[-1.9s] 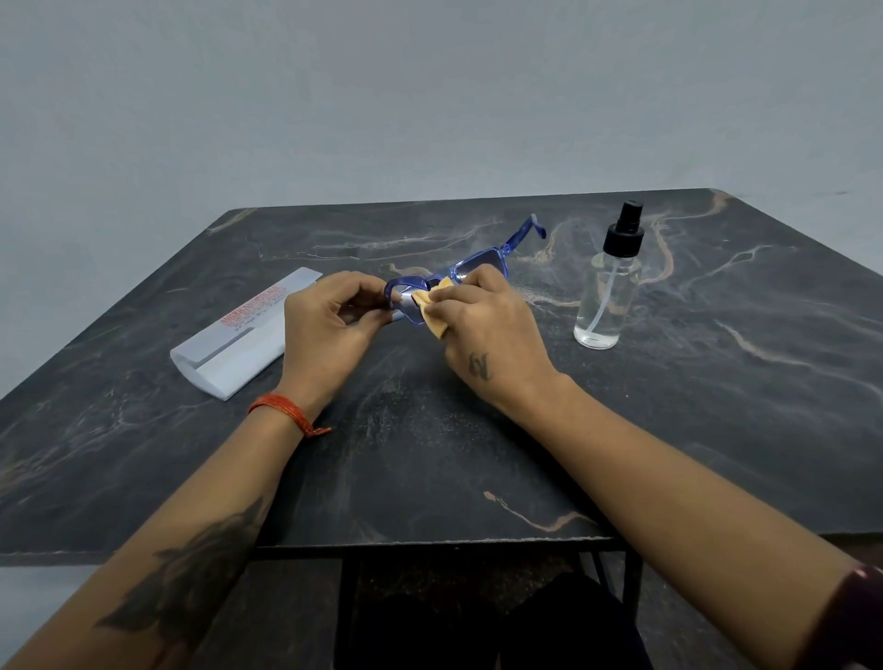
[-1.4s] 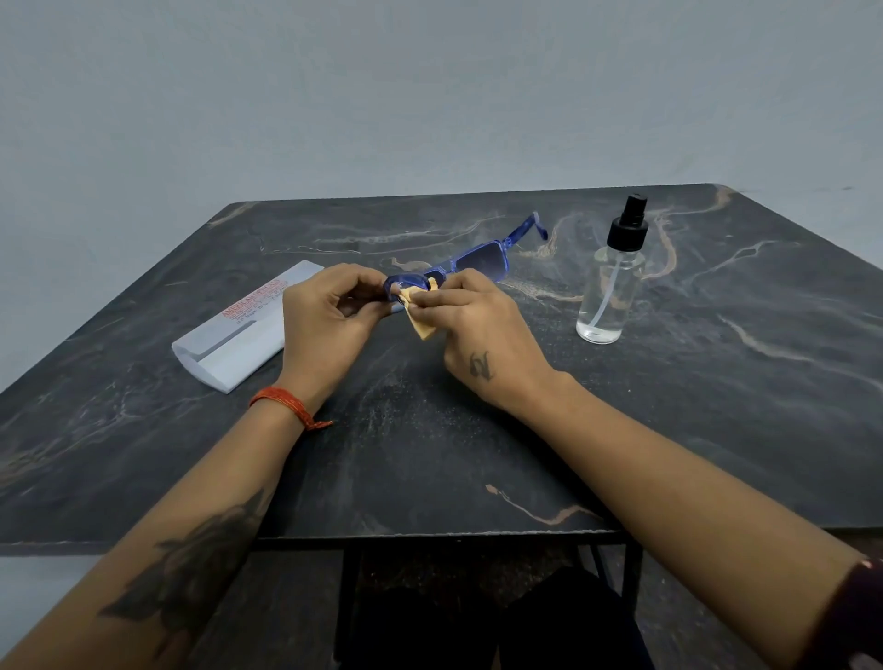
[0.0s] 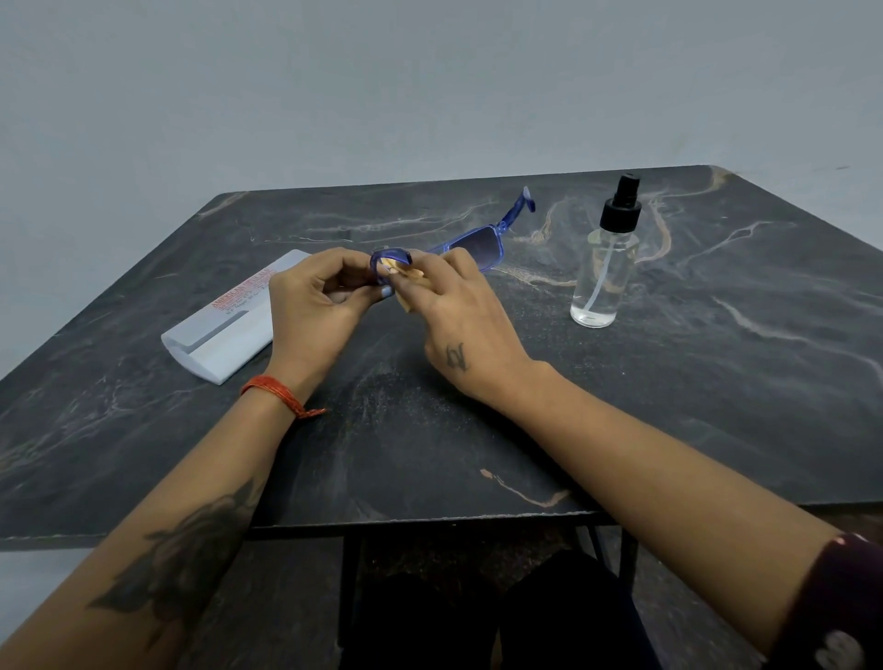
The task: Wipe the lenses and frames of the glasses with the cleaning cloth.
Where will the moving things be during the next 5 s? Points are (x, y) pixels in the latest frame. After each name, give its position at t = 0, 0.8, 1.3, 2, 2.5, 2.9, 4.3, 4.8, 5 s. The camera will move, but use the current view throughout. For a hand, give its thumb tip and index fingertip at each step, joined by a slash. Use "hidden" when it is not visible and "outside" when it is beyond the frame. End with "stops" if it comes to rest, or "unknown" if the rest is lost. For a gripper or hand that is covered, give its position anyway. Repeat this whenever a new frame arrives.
yellow cleaning cloth: (400, 273) (401, 275) (424, 280) (425, 270) (418, 272) (416, 290) (416, 291) (422, 284) (409, 293)
right hand: (434, 300)/(403, 268) (433, 297)/(400, 272) (448, 302)/(425, 278) (455, 302)/(431, 272) (443, 299)/(415, 247) (436, 313)/(422, 291) (443, 315)/(420, 285) (445, 307)/(424, 265) (430, 315)/(415, 293)

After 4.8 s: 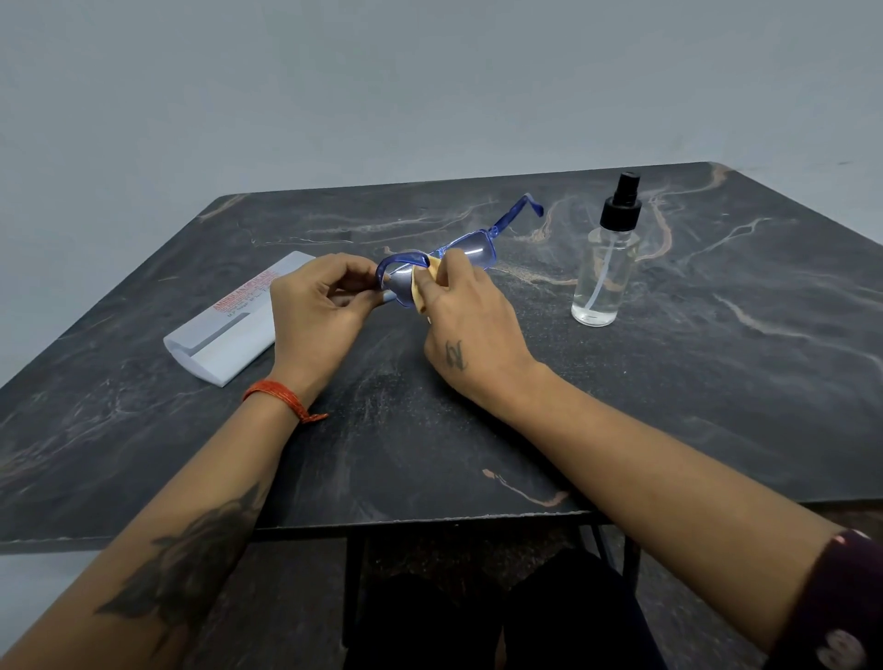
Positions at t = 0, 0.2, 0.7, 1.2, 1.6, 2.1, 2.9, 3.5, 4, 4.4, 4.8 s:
yellow cleaning cloth: (422, 285) (410, 294) (426, 278) (408, 293) (416, 281) (404, 276) (408, 284) (411, 279) (410, 279) (423, 261) (418, 280)
left hand: (391, 289)/(385, 269) (390, 288)/(381, 269) (390, 289)/(387, 267) (392, 291)/(387, 266) (393, 294)/(385, 270) (393, 293)/(382, 266) (393, 299)/(383, 277) (367, 292)/(382, 283) (387, 291)/(382, 273) (385, 291)/(380, 275) (393, 294)/(384, 281)
right hand: (445, 307)/(424, 265) (431, 316)/(415, 294) (442, 274)/(425, 248) (416, 295)/(400, 274) (431, 305)/(419, 296) (428, 309)/(403, 280) (434, 299)/(411, 294) (438, 314)/(415, 306) (435, 317)/(406, 302) (448, 291)/(421, 273) (436, 310)/(415, 306)

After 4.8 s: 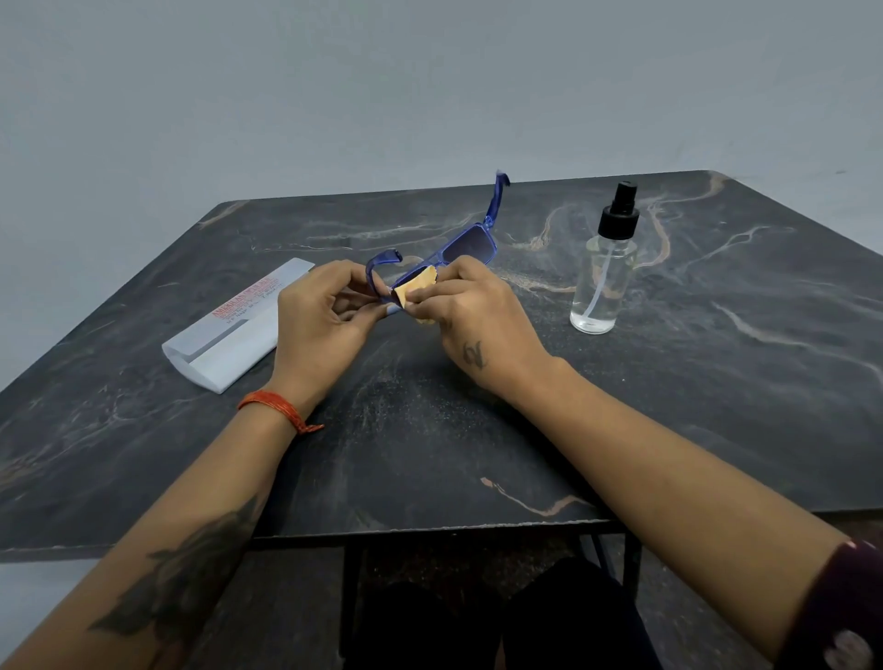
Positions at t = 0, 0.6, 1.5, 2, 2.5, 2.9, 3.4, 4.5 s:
yellow cleaning cloth: (417, 287) (414, 279) (409, 302) (427, 272) (423, 291) (422, 292) (419, 270) (418, 293)
right hand: (435, 317)/(414, 313) (442, 317)/(404, 293) (438, 319)/(401, 280) (462, 317)/(432, 296) (442, 324)/(410, 306) (438, 325)/(411, 310) (450, 282)/(425, 277) (421, 298)/(425, 265)

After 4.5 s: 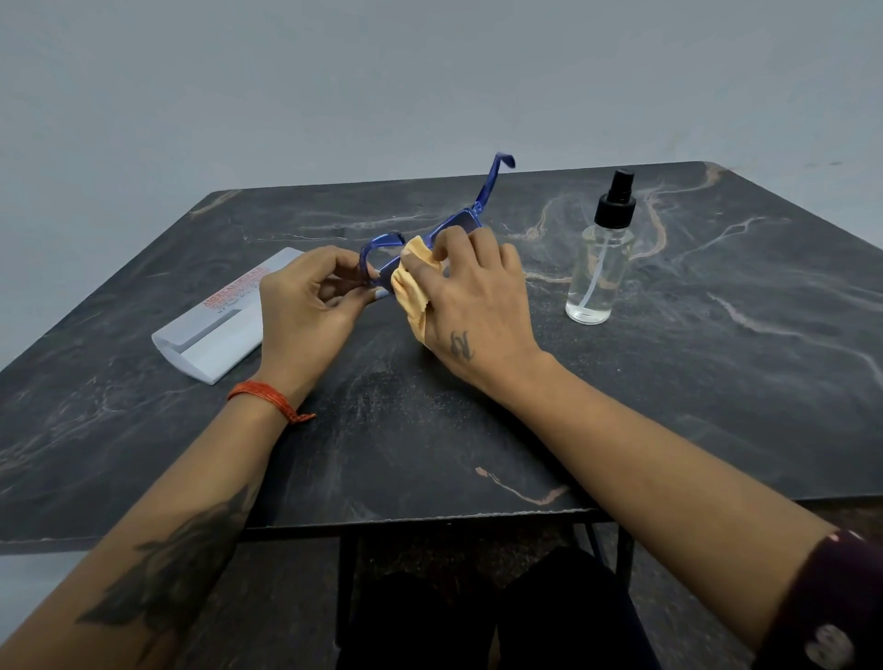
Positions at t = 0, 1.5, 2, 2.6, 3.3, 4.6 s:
blue-framed sunglasses: (428, 240) (420, 241) (425, 239) (426, 251) (423, 251) (432, 259)
yellow cleaning cloth: (413, 283) (446, 289) (425, 257) (405, 277) (411, 282) (405, 287)
right hand: (416, 288)/(420, 254) (469, 266)/(440, 255) (423, 268)/(420, 239) (442, 283)/(420, 277) (446, 292)/(433, 292) (434, 302)/(426, 297)

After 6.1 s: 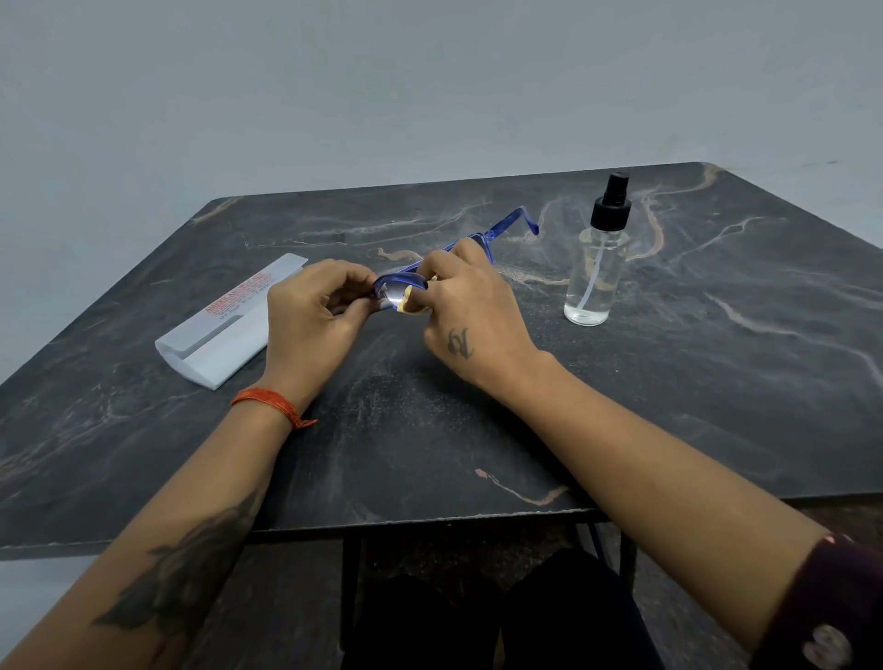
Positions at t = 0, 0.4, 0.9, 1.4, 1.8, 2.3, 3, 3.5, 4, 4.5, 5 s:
yellow cleaning cloth: (407, 298) (402, 284) (400, 285) (402, 298) (435, 271) (408, 291) (405, 292) (413, 285) (399, 318) (423, 304) (418, 298)
right hand: (446, 313)/(421, 308) (422, 296)/(394, 289) (432, 291)/(416, 288) (439, 310)/(418, 304) (433, 262)/(436, 250) (420, 293)/(401, 270) (417, 297)/(395, 275) (434, 312)/(426, 305) (405, 314)/(403, 293) (427, 289)/(414, 282) (418, 291)/(421, 275)

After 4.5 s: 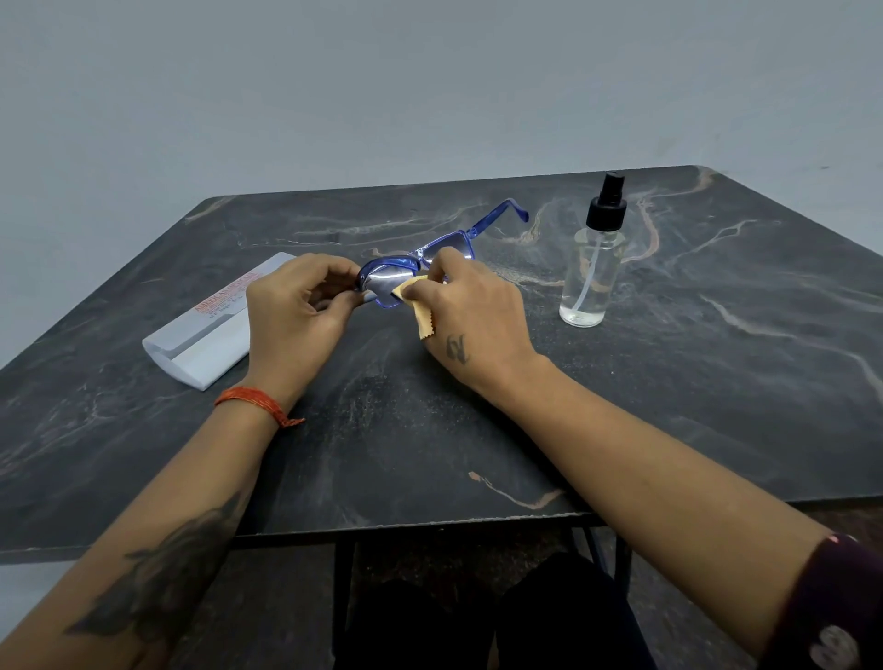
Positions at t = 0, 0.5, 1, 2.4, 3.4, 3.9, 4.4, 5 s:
yellow cleaning cloth: (417, 304) (411, 297) (413, 313) (402, 312) (394, 310) (411, 302) (400, 312) (409, 306)
right hand: (420, 289)/(408, 281) (411, 290)/(414, 274) (406, 298)/(399, 290) (406, 318)/(388, 288) (401, 313)/(378, 276) (418, 290)/(411, 273) (400, 312)/(379, 289) (417, 304)/(408, 288)

